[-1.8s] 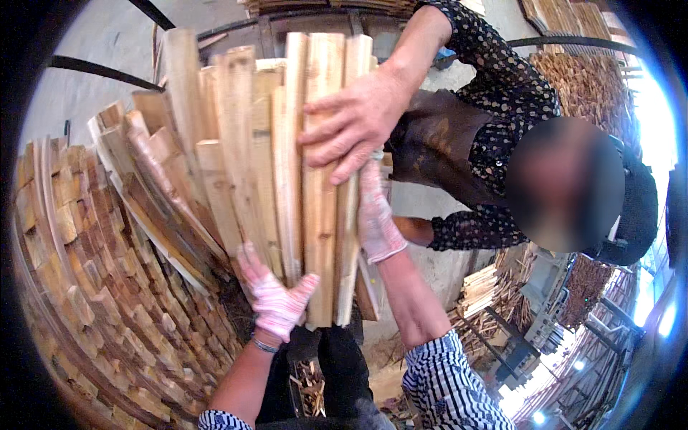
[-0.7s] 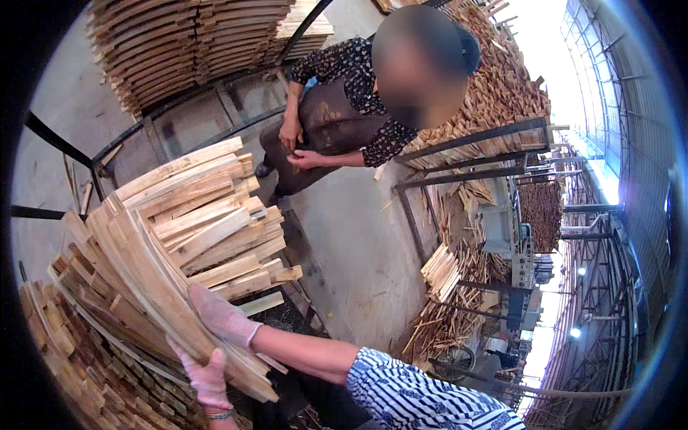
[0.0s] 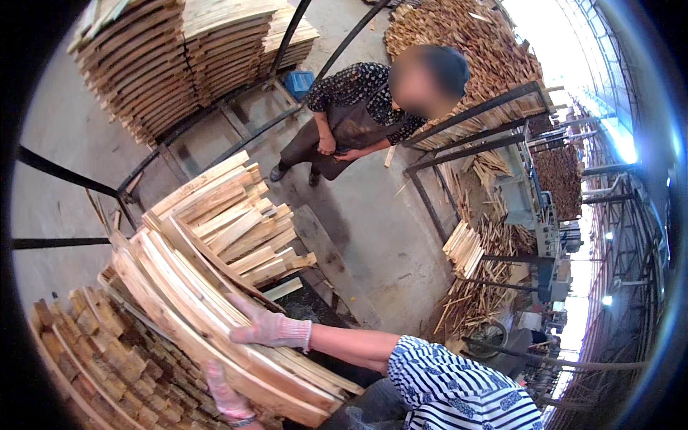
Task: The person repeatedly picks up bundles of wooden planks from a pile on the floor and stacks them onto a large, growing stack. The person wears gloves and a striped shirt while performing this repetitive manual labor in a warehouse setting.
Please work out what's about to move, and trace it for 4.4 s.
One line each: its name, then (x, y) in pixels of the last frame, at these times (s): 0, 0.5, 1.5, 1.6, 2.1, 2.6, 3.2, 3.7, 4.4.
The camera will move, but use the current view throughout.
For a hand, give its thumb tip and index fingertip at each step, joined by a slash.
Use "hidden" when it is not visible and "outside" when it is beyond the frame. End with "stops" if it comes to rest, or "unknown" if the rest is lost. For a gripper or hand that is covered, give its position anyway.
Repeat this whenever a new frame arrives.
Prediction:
bundle of wooden planks: (215, 322) (239, 382) hidden hidden hidden hidden hidden hidden hidden
left hand: (209, 365)/(213, 346) outside/(233, 409) unknown
right hand: (230, 334)/(230, 295) (307, 395)/(253, 326) unknown

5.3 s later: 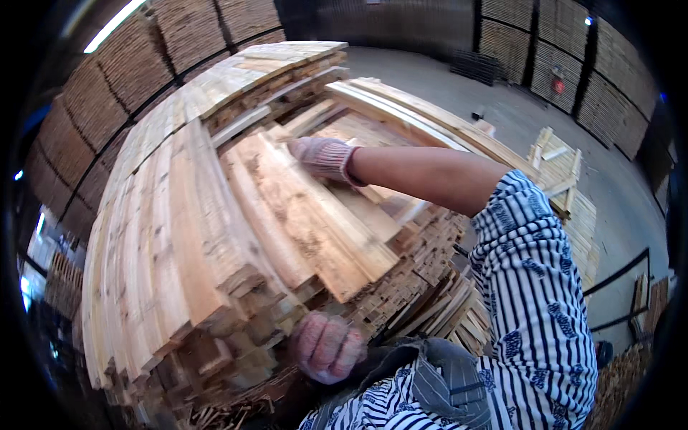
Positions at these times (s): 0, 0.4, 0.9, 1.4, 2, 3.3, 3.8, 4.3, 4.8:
bundle of wooden planks: (339, 199) (421, 130) (352, 184) (348, 166) (319, 179) (330, 181) stops
left hand: (356, 339)/(350, 340) (360, 341)/(352, 337) (367, 338)/(365, 336) (365, 334)/(366, 331) (365, 332)/(365, 331) (371, 334)/(370, 332) (317, 345)/(319, 361) (376, 311)/(353, 297) (428, 338)/(438, 316)
right hand: (293, 158)/(297, 153) (413, 114)/(420, 96) (330, 142)/(328, 136) (306, 137)/(309, 131) (288, 149)/(303, 137) (399, 123)/(388, 95) (367, 130)/(370, 99) (368, 276)/(383, 216) (405, 314)/(407, 300)

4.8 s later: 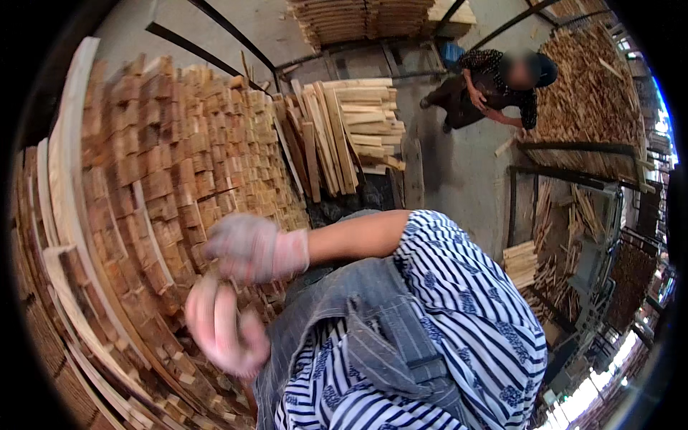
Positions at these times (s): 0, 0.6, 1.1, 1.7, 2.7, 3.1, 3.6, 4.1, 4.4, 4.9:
bundle of wooden planks: (328, 138) (328, 138) (329, 139) (335, 138) (343, 147) (357, 127) (136, 63) (82, 320) outside outside
left hand: (247, 309)/(229, 283) (324, 174)/(322, 179) (327, 171)/(321, 176) (329, 167)/(328, 166) (340, 171)/(339, 167) (356, 183)/(338, 158) (202, 276)/(115, 176) unknown
right hand: (229, 276)/(222, 255) (359, 158)/(367, 159) (352, 161)/(355, 158) (352, 151)/(348, 153) (360, 160)/(364, 160) (388, 172)/(381, 166) (294, 45)/(267, 61) unknown

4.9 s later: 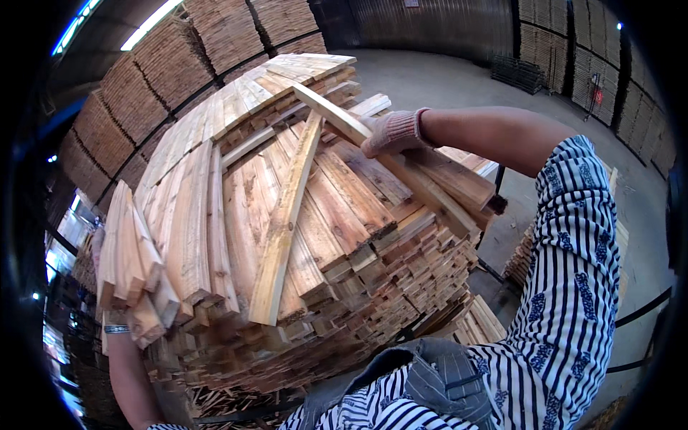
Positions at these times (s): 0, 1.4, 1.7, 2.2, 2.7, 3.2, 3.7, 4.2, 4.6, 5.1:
bundle of wooden planks: (131, 263) (136, 270) (145, 261) hidden hidden hidden hidden hidden (167, 118) (228, 123)
right hand: (366, 155)/(360, 129) (316, 163)/(305, 161) (353, 157)/(348, 142) (342, 158)/(347, 155) (387, 144)/(391, 129) (378, 164)/(372, 155) (393, 142)/(396, 119) (335, 137)/(336, 113) (134, 69)/(159, 74) (227, 102)/(252, 87)

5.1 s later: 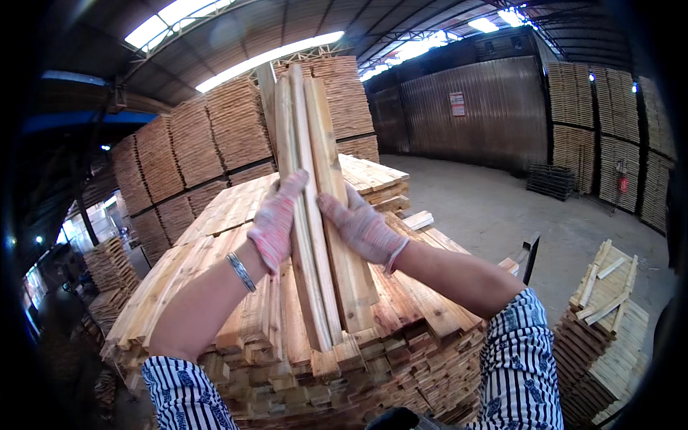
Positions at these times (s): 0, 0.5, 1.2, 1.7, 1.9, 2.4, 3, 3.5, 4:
bundle of wooden planks: (317, 210) (284, 272) (310, 266) (330, 265) (347, 237) (308, 228) (239, 262) (249, 259) (286, 251)
left hand: (305, 170)/(313, 179) (284, 197)/(299, 216) (314, 197)/(322, 220) (332, 199)/(337, 215) (349, 181)/(344, 193) (304, 182)/(310, 192) (245, 229)/(252, 241) (244, 225)/(251, 239) (292, 210)/(300, 222)
right hand: (325, 194)/(337, 186) (424, 265)/(432, 238) (431, 246)/(441, 236) (431, 246)/(445, 232) (386, 218)/(404, 195) (434, 178)/(426, 186) (436, 244)/(445, 227) (438, 231)/(443, 227) (461, 323)/(483, 271)

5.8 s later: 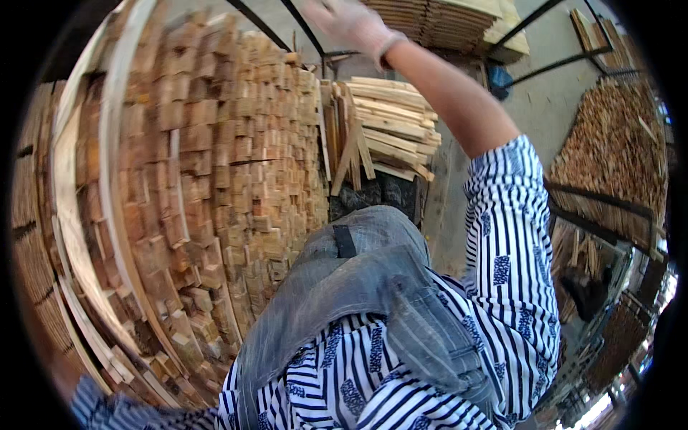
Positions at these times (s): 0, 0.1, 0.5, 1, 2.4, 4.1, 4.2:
bundle of wooden planks: (349, 140) (349, 140) (349, 140) (349, 136) (367, 165) (100, 139) (92, 169)
right hand: (306, 12)/(309, 10) (365, 82)/(373, 86) (388, 183)/(392, 189) (361, 159)/(362, 166) (370, 177)/(370, 179) (122, 150)/(115, 82) unknown

